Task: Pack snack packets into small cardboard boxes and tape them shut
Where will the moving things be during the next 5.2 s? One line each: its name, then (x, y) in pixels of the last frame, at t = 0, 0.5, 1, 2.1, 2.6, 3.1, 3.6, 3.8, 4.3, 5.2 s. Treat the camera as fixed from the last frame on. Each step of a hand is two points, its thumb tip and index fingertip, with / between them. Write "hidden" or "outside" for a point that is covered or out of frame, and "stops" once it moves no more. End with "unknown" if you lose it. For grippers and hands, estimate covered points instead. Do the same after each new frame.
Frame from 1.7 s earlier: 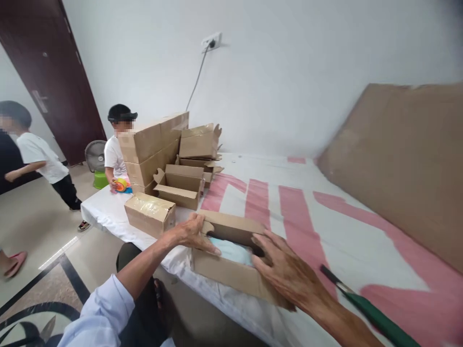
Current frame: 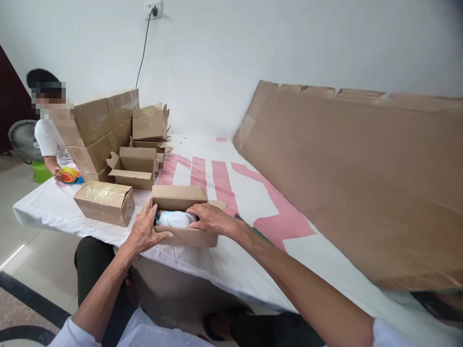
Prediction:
open small cardboard box: (181, 218) (183, 216) (185, 221) (186, 219) (187, 216) (192, 224) (200, 226) stops
pink and white packet: (176, 220) (176, 220) (179, 225) (177, 220) (180, 213) (206, 202) (211, 196) (212, 195) (189, 180) (200, 164)
left hand: (171, 235)/(159, 204) (171, 237)/(159, 208) (174, 248)/(160, 212) (173, 236)/(164, 204) (171, 232)/(163, 195) (174, 218)/(165, 184) (185, 211)/(178, 171) (183, 203)/(177, 174) (167, 177)/(163, 168) (180, 172)/(174, 164)
right hand: (190, 226)/(187, 218) (193, 227)/(190, 219) (197, 234)/(188, 221) (188, 228)/(183, 221) (183, 224)/(179, 209) (199, 202)/(194, 182) (198, 190)/(196, 177) (201, 184)/(194, 180) (201, 180)/(196, 165) (208, 166)/(196, 165)

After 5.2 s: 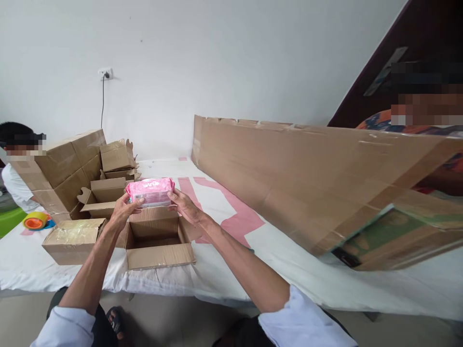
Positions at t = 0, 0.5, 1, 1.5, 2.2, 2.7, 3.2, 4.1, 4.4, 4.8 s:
pink and white packet: (150, 193) (151, 184) (152, 186) (152, 187) (150, 172) (161, 210) (157, 222) (114, 198) (127, 205) (134, 215)
left hand: (146, 200)/(141, 194) (145, 194)/(143, 187) (147, 196)/(144, 189) (147, 197)/(144, 191) (140, 180)/(141, 176) (154, 226)/(150, 198) (154, 238)/(152, 206) (107, 206)/(108, 192) (120, 213)/(124, 199) (126, 226)/(132, 213)
right hand: (165, 191)/(159, 192) (163, 183)/(162, 186) (163, 184)/(163, 188) (162, 184)/(163, 190) (165, 165)/(163, 173) (174, 206)/(168, 202) (161, 221)/(162, 201) (161, 252)/(159, 247) (169, 259)/(176, 258) (173, 267)/(186, 269)

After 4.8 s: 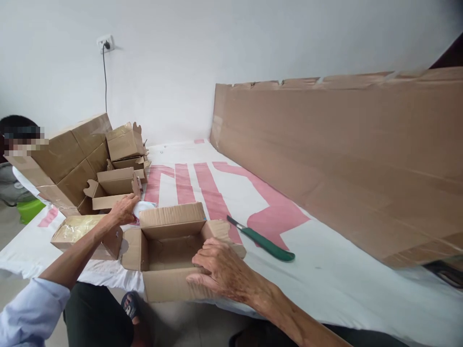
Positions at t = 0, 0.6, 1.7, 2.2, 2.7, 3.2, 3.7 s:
pink and white packet: (143, 209) (132, 215) (128, 215) (120, 208) (122, 202) (124, 198) (123, 195)
left hand: (134, 221)/(140, 206) (125, 225)/(125, 211) (119, 225)/(130, 211) (114, 216)/(122, 202) (117, 208)/(125, 196) (121, 202)/(127, 191) (124, 198)/(127, 187)
right hand: (186, 274)/(203, 276) (225, 237)/(220, 225) (211, 219)/(194, 224) unknown

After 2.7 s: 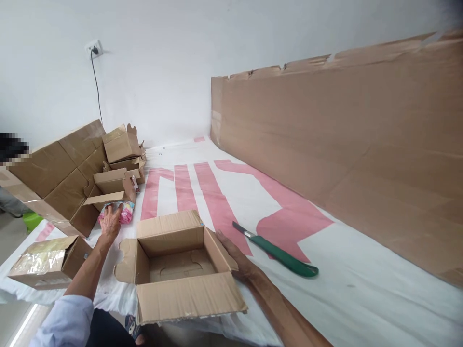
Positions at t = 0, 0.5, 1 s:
left hand: (113, 219)/(122, 205) (118, 212)/(124, 199) (121, 207)/(124, 195)

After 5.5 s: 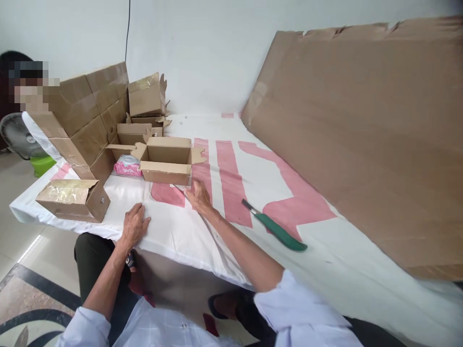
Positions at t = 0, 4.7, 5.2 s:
right hand: (185, 187)/(187, 181) outside (298, 229)/(306, 227)

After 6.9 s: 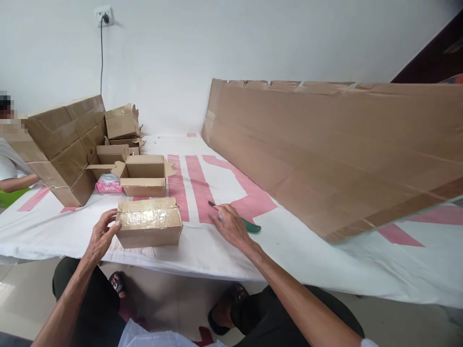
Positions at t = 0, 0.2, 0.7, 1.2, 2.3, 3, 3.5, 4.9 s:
taped small cardboard box: (149, 223) (151, 222) (162, 222) stops
green-handled knife: (239, 221) (239, 221) (239, 221) (229, 215) (154, 201) (152, 202) (150, 199) (211, 191)
left hand: (120, 220)/(120, 213) (121, 218)/(124, 214) (131, 221)/(132, 218) (135, 218)/(136, 213) (135, 220)/(137, 209) (135, 219)/(137, 208) (135, 218)/(137, 208) (136, 216)/(137, 204)
right hand: (209, 214)/(208, 209) (189, 225)/(185, 212) (209, 219)/(207, 212) (236, 222)/(234, 222) (164, 201)/(162, 205) (161, 200)/(158, 205) (159, 198)/(161, 201) (208, 193)/(213, 196)

